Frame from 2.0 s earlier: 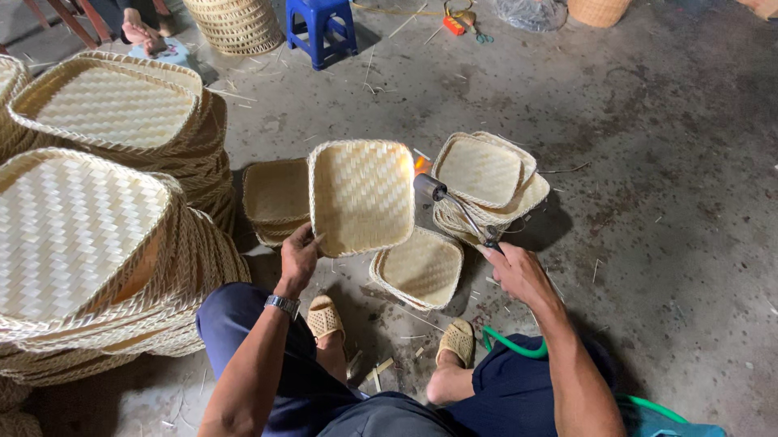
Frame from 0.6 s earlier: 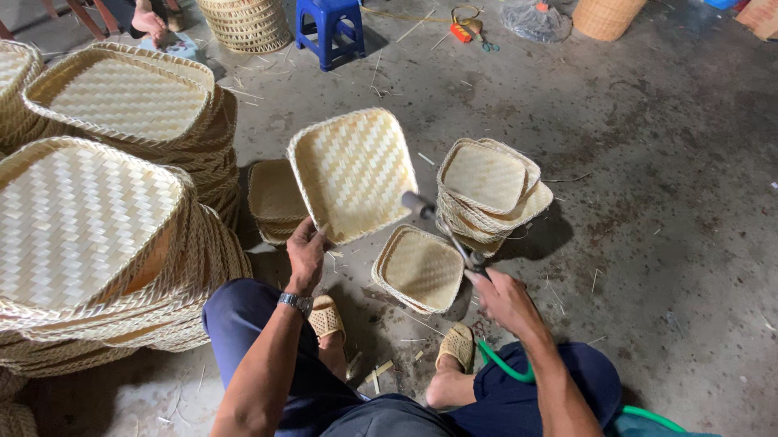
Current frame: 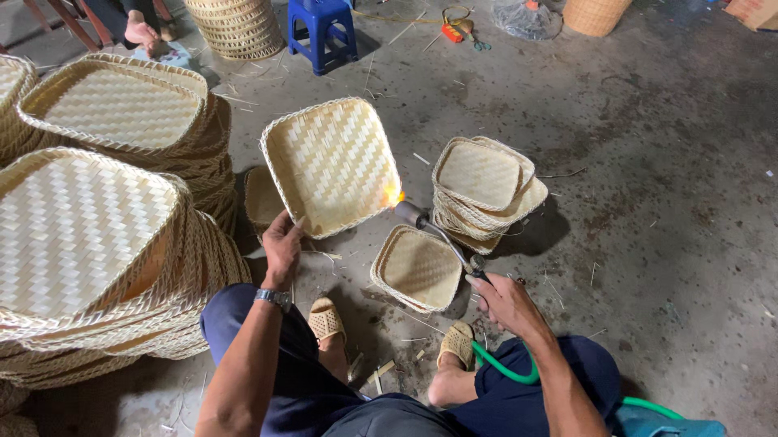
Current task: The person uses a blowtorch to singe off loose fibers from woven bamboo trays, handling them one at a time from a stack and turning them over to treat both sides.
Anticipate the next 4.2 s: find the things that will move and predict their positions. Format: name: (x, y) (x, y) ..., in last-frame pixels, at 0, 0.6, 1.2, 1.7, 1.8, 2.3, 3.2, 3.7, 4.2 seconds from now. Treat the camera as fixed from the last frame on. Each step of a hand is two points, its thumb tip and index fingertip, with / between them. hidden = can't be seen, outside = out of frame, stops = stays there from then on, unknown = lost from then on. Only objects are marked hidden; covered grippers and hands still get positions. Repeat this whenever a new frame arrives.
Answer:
square woven bamboo tray: (332, 166) (345, 186) (375, 218) (383, 210) (379, 206) (406, 211) (409, 260) (354, 187) (316, 159)
gas blowtorch with green hose: (447, 240) (457, 223) (422, 211) (415, 232) (436, 225) (509, 189) (499, 191) (410, 245) (423, 248)
left hand: (303, 219)/(299, 207) (291, 215)/(293, 203) (319, 233)/(325, 219) (334, 241)/(337, 230) (335, 243)/(339, 233) (369, 277)/(371, 262) (343, 246)/(354, 244) (308, 224)/(315, 217) (281, 214)/(284, 203)
right hand: (476, 279)/(480, 299) (485, 267)/(492, 289) (450, 246)/(455, 259) (447, 270)/(454, 280) (459, 269)/(464, 283) (473, 242)/(483, 248) (492, 243)/(496, 250) (440, 286)/(440, 290) (450, 299)/(455, 299)

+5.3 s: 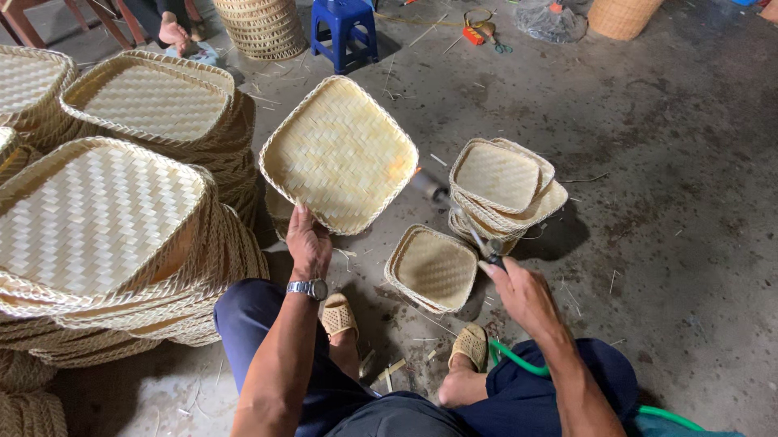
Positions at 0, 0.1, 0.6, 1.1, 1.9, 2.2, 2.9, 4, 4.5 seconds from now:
square woven bamboo tray: (339, 155) (338, 156) (354, 166) (359, 172) (376, 178) (352, 167) (389, 208) (430, 269) (371, 234)
gas blowtorch with green hose: (467, 222) (470, 222) (475, 204) (479, 209) (457, 225) (475, 248) (485, 185) (449, 208) (451, 250)
left hand: (301, 206)/(304, 197) (299, 205)/(303, 195) (299, 200)/(303, 192) (303, 197)/(302, 184) (323, 198)/(322, 183) (296, 181)/(296, 169) (345, 186)/(345, 178) (420, 228)/(420, 235) (366, 220)/(368, 228)
right hand: (492, 269)/(496, 273) (496, 269)/(503, 275) (503, 252)/(511, 259) (504, 251)/(505, 260) (483, 265)/(488, 271) (506, 288)/(514, 306) (497, 243)/(501, 256) (446, 270)/(457, 268) (476, 288)/(481, 306)

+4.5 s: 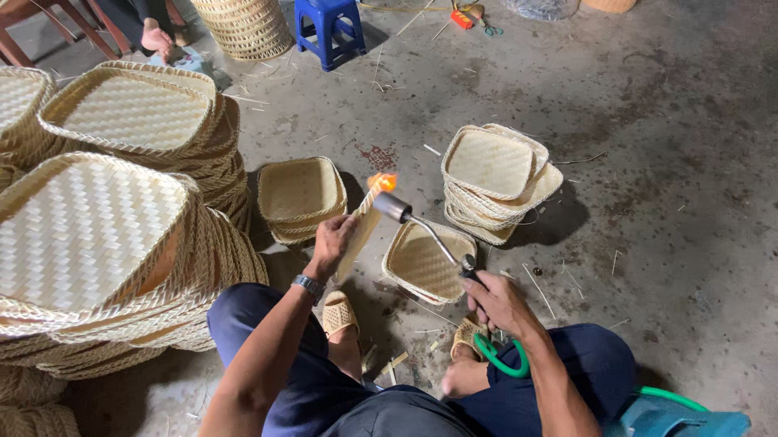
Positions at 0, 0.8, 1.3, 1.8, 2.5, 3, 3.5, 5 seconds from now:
square woven bamboo tray: (360, 231) (338, 216) (341, 209) (339, 199) (337, 190) (332, 178) (336, 182) (343, 188)
gas blowtorch with green hose: (439, 242) (432, 222) (448, 217) (460, 216) (463, 213) (449, 231) (453, 220) (454, 211)
left hand: (353, 218)/(357, 226) (302, 210)/(305, 216) (287, 206)/(292, 212) (271, 205)/(280, 208) (276, 211)/(286, 197) (274, 204)/(286, 191) (274, 206)/(288, 194) (281, 210)/(295, 201)
right hand: (466, 279)/(472, 296) (465, 264)/(475, 287) (478, 260)/(490, 285) (492, 259)/(502, 283) (490, 255)/(503, 279) (480, 275)/(496, 297) (478, 261)/(489, 278) (480, 249)/(495, 272)

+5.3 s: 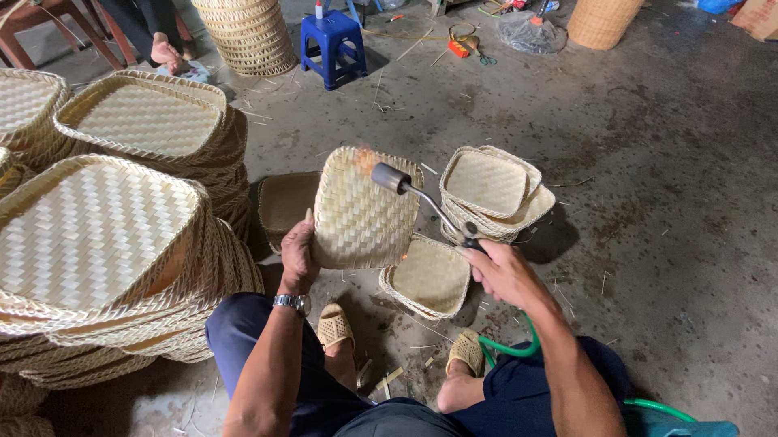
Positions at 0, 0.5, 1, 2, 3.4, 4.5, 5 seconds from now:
square woven bamboo tray: (366, 210) (369, 219) (369, 221) (354, 204) (339, 208) (325, 205) (324, 198)
gas blowtorch with green hose: (440, 212) (420, 237) (445, 226) (445, 250) (413, 258) (436, 272) (461, 255)
left hand: (307, 221)/(317, 220) (318, 226)/(326, 223) (323, 228)/(331, 228) (299, 221)/(312, 209) (319, 226)/(328, 217) (283, 226)/(289, 214) (270, 219)/(280, 204)
right hand: (467, 252)/(473, 269) (456, 271)/(466, 286) (465, 267)/(470, 280) (472, 287)/(479, 305) (445, 289)/(459, 303) (472, 300)/(488, 321) (497, 285)/(510, 310)

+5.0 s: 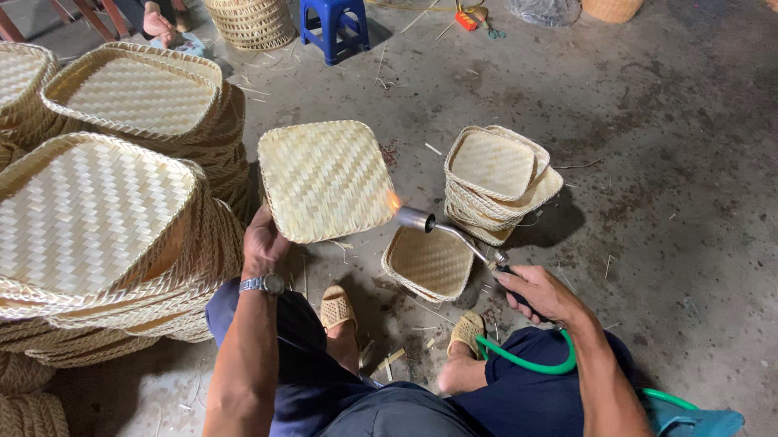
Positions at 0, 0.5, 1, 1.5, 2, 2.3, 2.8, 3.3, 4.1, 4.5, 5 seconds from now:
square woven bamboo tray: (326, 181) (356, 209) (370, 222) (357, 225) (341, 229) (344, 214) (341, 224) (354, 246) (338, 195) (348, 201) (371, 202)
gas blowtorch with green hose: (466, 242) (482, 207) (474, 183) (439, 233) (435, 237) (427, 232) (434, 235) (418, 224) (435, 262) (442, 215) (505, 188)
left hand: (270, 201)/(280, 187) (289, 205)/(306, 198) (347, 215)/(355, 211) (325, 201)/(353, 200) (295, 207)/(338, 205) (299, 207)/(341, 202) (293, 207)/(337, 205) (345, 228)/(349, 231) (303, 204)/(312, 194) (291, 210)/(306, 198) (302, 219)/(315, 211)
right hand: (502, 273)/(513, 298) (509, 242)/(515, 262) (486, 244)/(495, 254) (469, 280)/(484, 287) (466, 282)/(477, 288) (458, 275)/(473, 282) (465, 279)/(476, 287) (439, 261)/(456, 267) (462, 296)/(476, 304) (474, 260)/(487, 269) (514, 253)/(521, 265)

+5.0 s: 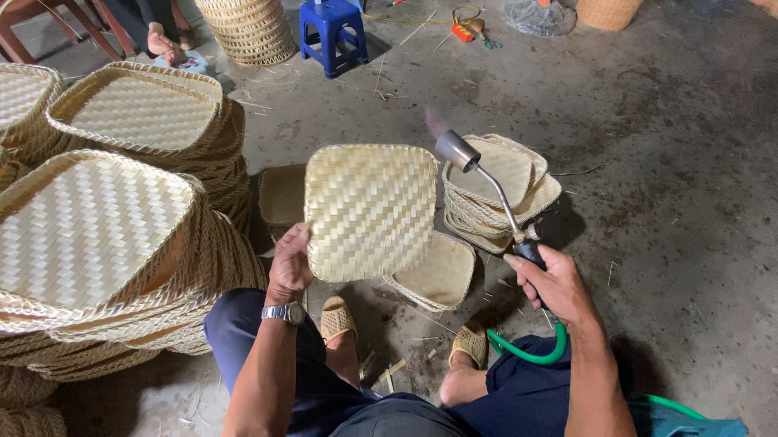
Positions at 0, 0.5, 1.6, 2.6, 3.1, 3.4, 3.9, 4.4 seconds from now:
square woven bamboo tray: (370, 212) (337, 193) (340, 174) (317, 178) (359, 194) (366, 196) (376, 198) (410, 210)
gas blowtorch with green hose: (501, 195) (471, 238) (469, 236) (451, 234) (403, 213) (422, 202) (494, 189) (521, 163)
left hand: (301, 231)/(314, 222) (277, 221)/(287, 206) (270, 199)/(276, 191) (331, 238)/(340, 225) (362, 267)/(368, 251) (373, 272)/(378, 257) (389, 278)/(393, 264) (428, 292)/(423, 269)
right hand: (512, 260)/(519, 272) (502, 290)/(515, 300) (501, 294)/(505, 289) (483, 285)/(493, 289) (428, 261)/(441, 263) (434, 256)/(447, 259) (472, 251)/(480, 257) (488, 229)/(494, 233)

